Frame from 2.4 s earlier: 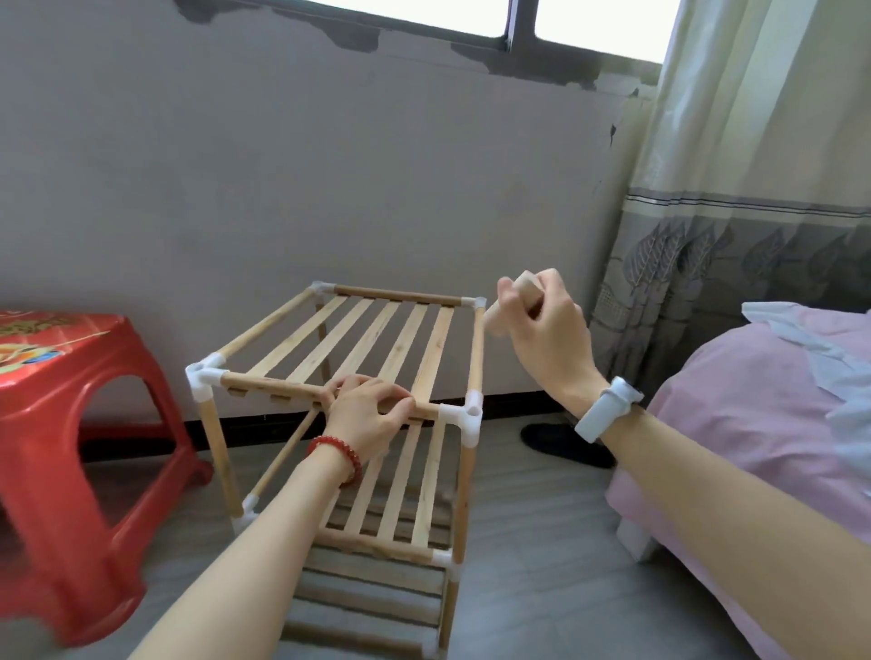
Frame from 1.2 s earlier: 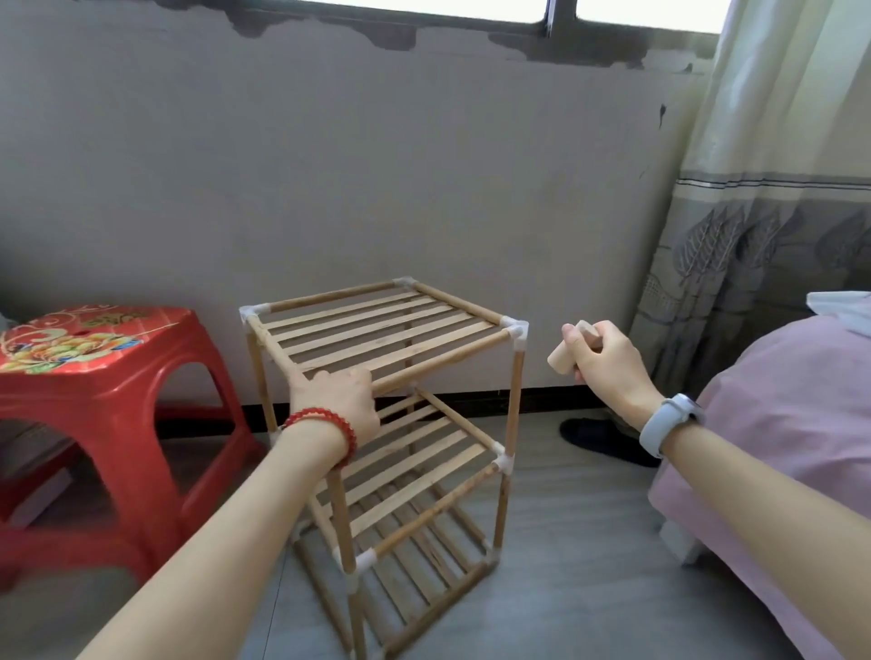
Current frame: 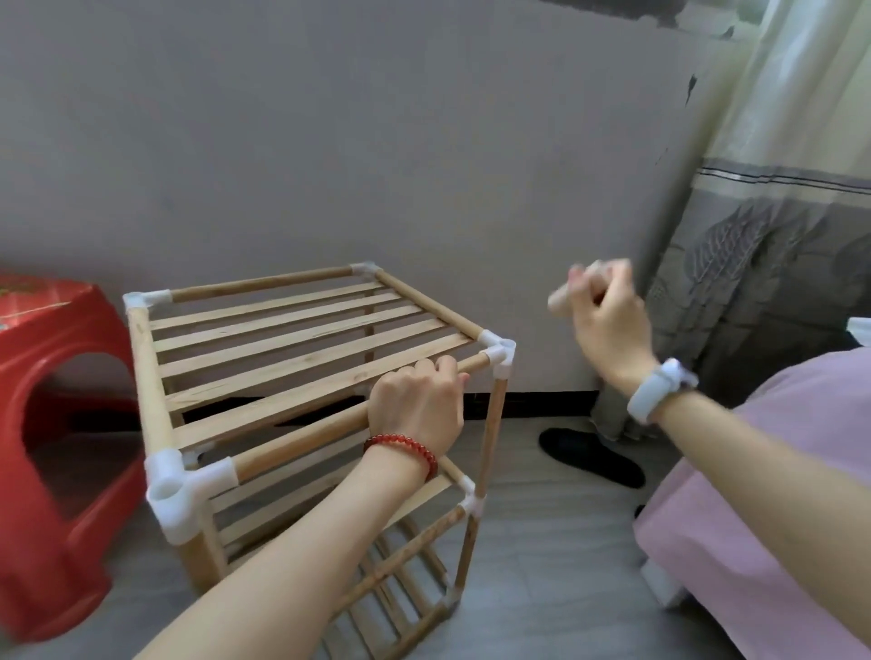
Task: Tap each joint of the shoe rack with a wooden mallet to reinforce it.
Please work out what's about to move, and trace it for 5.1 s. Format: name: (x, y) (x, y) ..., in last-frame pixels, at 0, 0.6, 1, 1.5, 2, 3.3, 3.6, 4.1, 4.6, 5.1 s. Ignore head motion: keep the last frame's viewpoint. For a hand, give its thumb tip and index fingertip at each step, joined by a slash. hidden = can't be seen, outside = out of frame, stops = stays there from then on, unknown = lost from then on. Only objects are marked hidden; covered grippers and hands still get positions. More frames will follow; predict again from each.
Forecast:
wooden slatted shoe rack: (327, 442) (334, 470) (215, 575) (135, 629) (275, 542) (373, 619) (352, 591) (341, 607) (330, 613) (319, 613)
small wooden mallet: (582, 293) (518, 328) (285, 403) (54, 423) (461, 483) (428, 605) (371, 580) (428, 584) (436, 480) (444, 561)
left hand: (453, 381)/(435, 391) (445, 392)/(438, 383) (107, 544)/(169, 419) (93, 553)/(100, 416) (311, 449)/(293, 434) (179, 598)/(163, 642) (133, 614)/(112, 597) (287, 619)/(288, 612) (290, 620)/(293, 610) (291, 622)/(296, 609)
right hand: (578, 259)/(595, 274) (507, 298)/(516, 310) (242, 386)/(273, 382) outside/(52, 407) (434, 431)/(432, 452) (414, 545)/(410, 584) (358, 542)/(369, 559) (424, 585)/(429, 594) (437, 492)/(426, 473) (417, 590)/(402, 601)

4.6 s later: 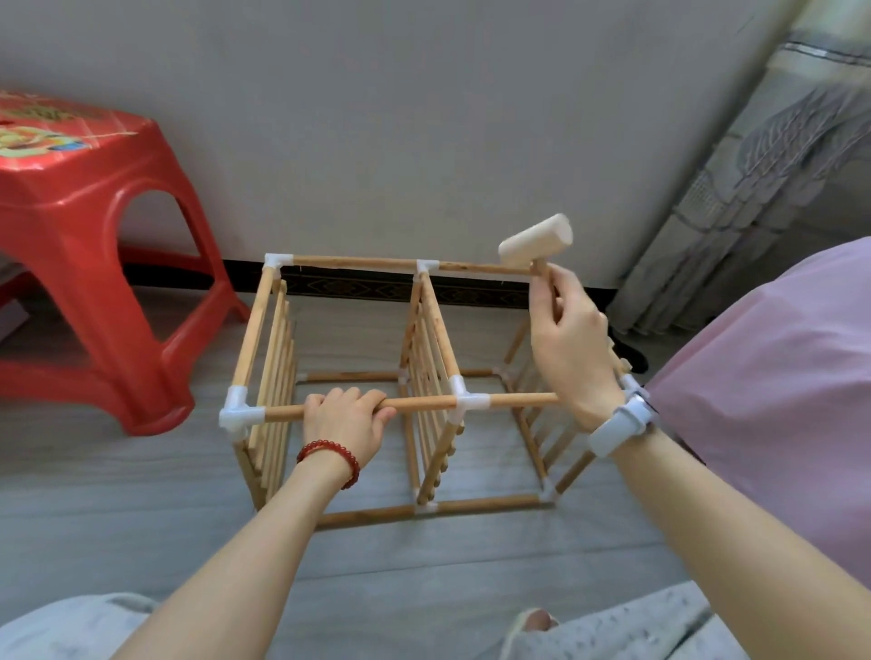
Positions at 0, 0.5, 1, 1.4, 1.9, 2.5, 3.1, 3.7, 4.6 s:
wooden slatted shoe rack: (433, 381) (424, 380) (427, 380) (431, 378) (433, 381) (434, 378) (445, 361) (437, 362) (435, 372)
small wooden mallet: (542, 269) (532, 342) (501, 392) (507, 363) (542, 330) (512, 347) (499, 346) (543, 284) (498, 321)
left hand: (389, 396)/(384, 396) (390, 397)/(387, 395) (392, 397)/(389, 395) (391, 398)/(387, 397) (394, 398)/(391, 399) (394, 381)/(385, 403) (401, 378)/(383, 413) (402, 367)/(387, 397) (405, 367)/(400, 387)
right hand: (544, 276)/(531, 267) (509, 362)/(495, 372) (494, 400)/(480, 425) (498, 373)/(487, 386) (529, 365)/(504, 380) (521, 367)/(525, 384) (503, 368)/(513, 378) (519, 329)/(506, 349) (508, 347)/(501, 354)

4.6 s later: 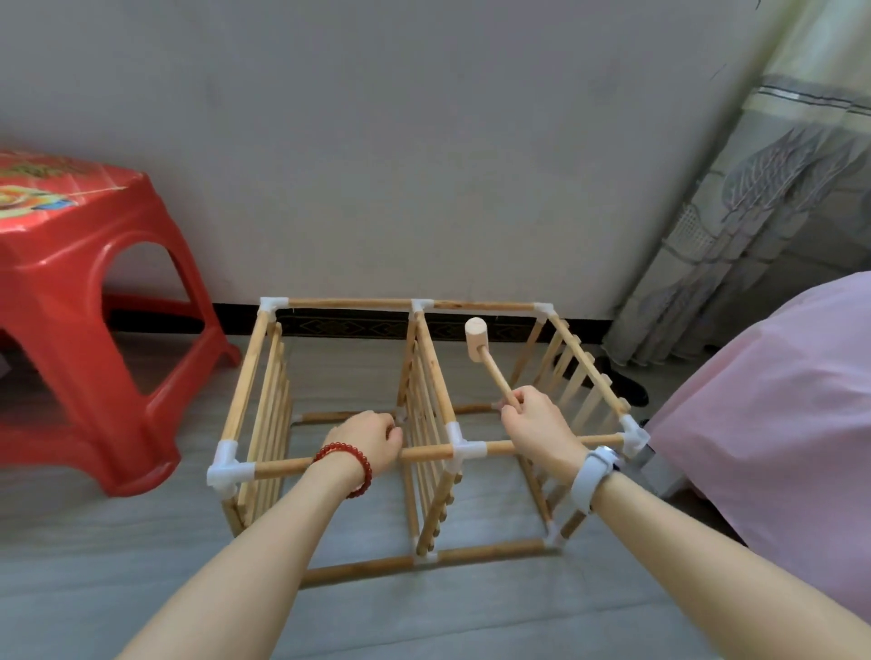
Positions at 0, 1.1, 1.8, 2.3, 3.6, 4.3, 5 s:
wooden slatted shoe rack: (429, 429) (425, 394) (434, 405) (450, 385) (403, 343) (400, 354) (397, 367)
small wooden mallet: (493, 370) (458, 232) (619, 350) (671, 330) (551, 211) (776, 103) (690, 162)
left hand: (398, 420)/(393, 441) (435, 341)/(415, 321) (542, 411)/(533, 410) (571, 368)/(555, 373) (438, 276)/(416, 246) (475, 278)/(443, 280) (465, 290)/(454, 239)
right hand: (504, 398)/(497, 404) (471, 268)/(465, 277) (635, 383)/(625, 399) (656, 352)/(632, 358) (553, 269)/(534, 272) (809, 164)/(766, 197) (710, 231)/(681, 264)

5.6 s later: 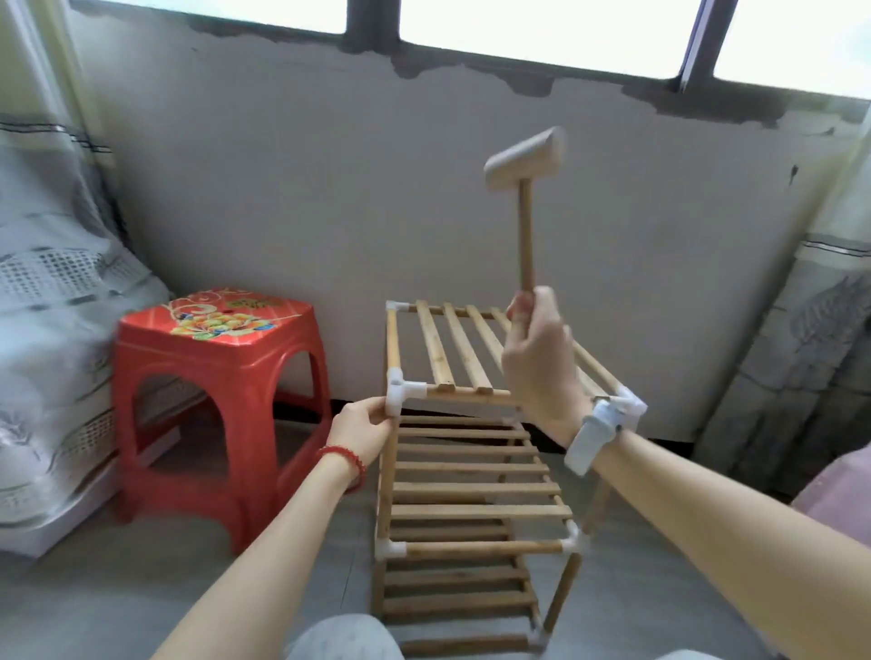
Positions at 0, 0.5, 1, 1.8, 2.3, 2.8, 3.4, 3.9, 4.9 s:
wooden slatted shoe rack: (483, 469) (471, 473) (465, 472) (472, 467) (481, 464) (523, 457) (504, 448) (458, 446) (497, 488)
small wooden mallet: (525, 218) (416, 341) (485, 218) (454, 323) (471, 360) (594, 321) (484, 315) (442, 305) (477, 514)
left hand: (396, 414)/(403, 403) (382, 430)/(389, 416) (373, 439)/(377, 426) (387, 408)/(378, 370) (422, 398)/(419, 383) (523, 389)/(497, 394) (457, 311)/(430, 332) (363, 328)/(358, 356) (404, 531)/(392, 527)
right hand: (507, 301)/(498, 316) (452, 378)/(449, 399) (505, 279)/(485, 307) (467, 388)/(460, 416) (502, 389)/(499, 421) (587, 366)/(569, 381) (515, 365)/(498, 379) (469, 355)/(454, 371) (489, 599)/(472, 577)

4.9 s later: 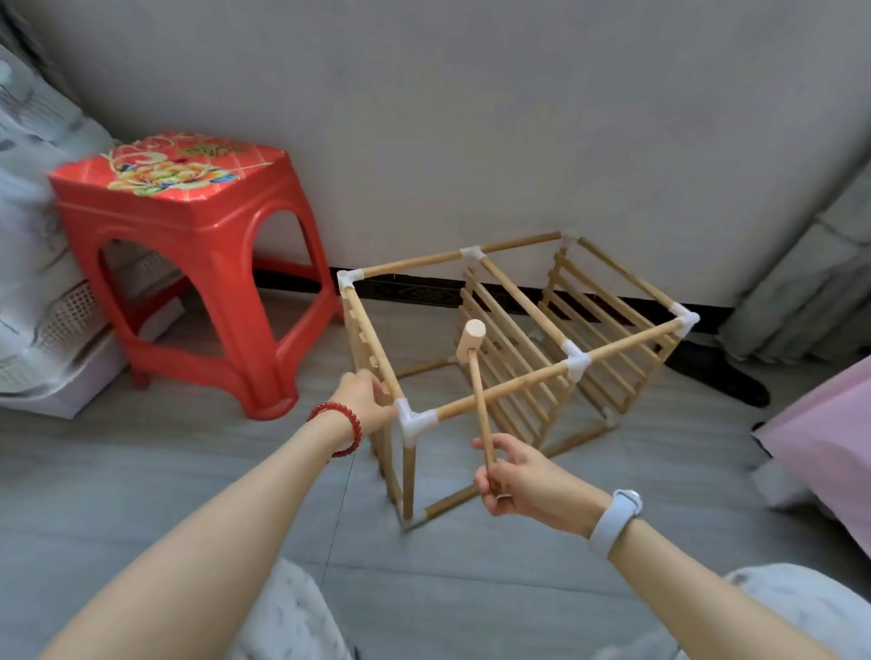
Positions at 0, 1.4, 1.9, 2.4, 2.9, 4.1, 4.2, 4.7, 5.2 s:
wooden slatted shoe rack: (504, 361) (480, 376) (484, 329) (479, 315) (492, 316) (517, 358) (520, 356) (512, 317) (446, 261)
small wooden mallet: (478, 388) (453, 309) (369, 182) (353, 257) (482, 135) (641, 299) (619, 303) (430, 272) (303, 199)
left hand: (398, 403)/(385, 399) (368, 389)/(364, 371) (369, 320)/(340, 289) (368, 323)/(349, 297) (384, 307)/(362, 280) (527, 398)/(524, 371) (524, 384)/(522, 369) (388, 304)/(378, 280) (284, 244)/(282, 237)
right hand: (487, 471)/(470, 451) (474, 380)/(462, 401) (380, 248)/(381, 262) (384, 275)/(392, 288) (493, 187)/(490, 201) (663, 349)/(658, 368) (643, 347)/(637, 366) (456, 295)/(454, 313) (335, 223)/(330, 227)

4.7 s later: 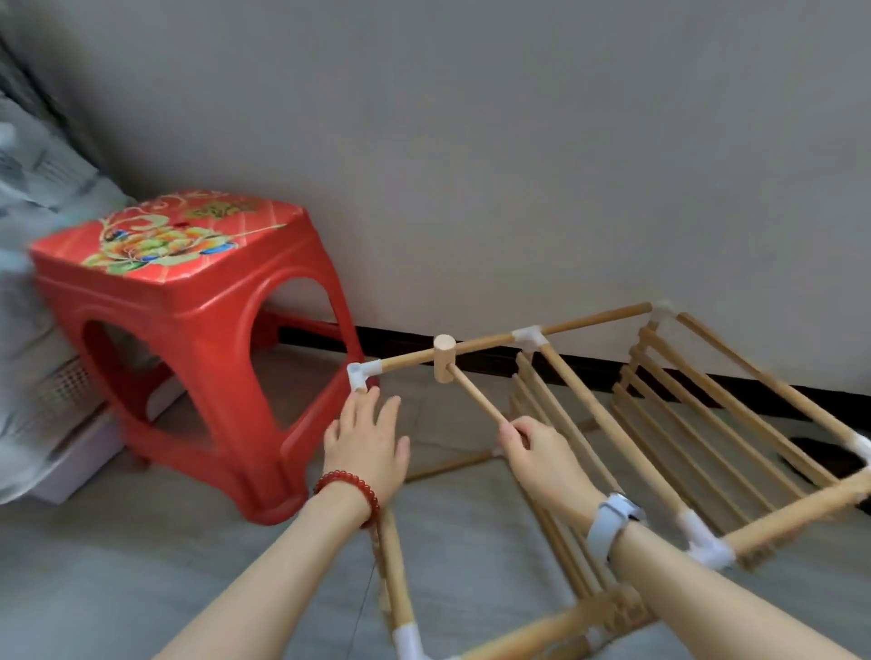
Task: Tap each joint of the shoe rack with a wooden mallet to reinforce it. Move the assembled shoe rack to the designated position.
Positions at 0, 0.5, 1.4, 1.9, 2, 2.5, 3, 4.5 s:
wooden slatted shoe rack: (592, 476) (488, 375) (451, 369) (536, 430) (546, 424) (469, 328) (578, 389) (680, 325)
small wooden mallet: (465, 384) (297, 273) (182, 220) stops
left hand: (405, 426)/(395, 386) (273, 340)/(276, 326) (176, 326)/(165, 293) (195, 590)/(209, 561) (199, 570)/(212, 543) (268, 381)/(220, 381) (352, 368)/(354, 394) (431, 436)/(482, 442)
right hand: (502, 420)/(498, 443) (341, 313)/(335, 316) (283, 338)/(301, 321) (368, 492)/(389, 477) (395, 477)/(404, 476) (580, 169)/(587, 197) (831, 324)/(834, 339) (469, 363)/(494, 387)

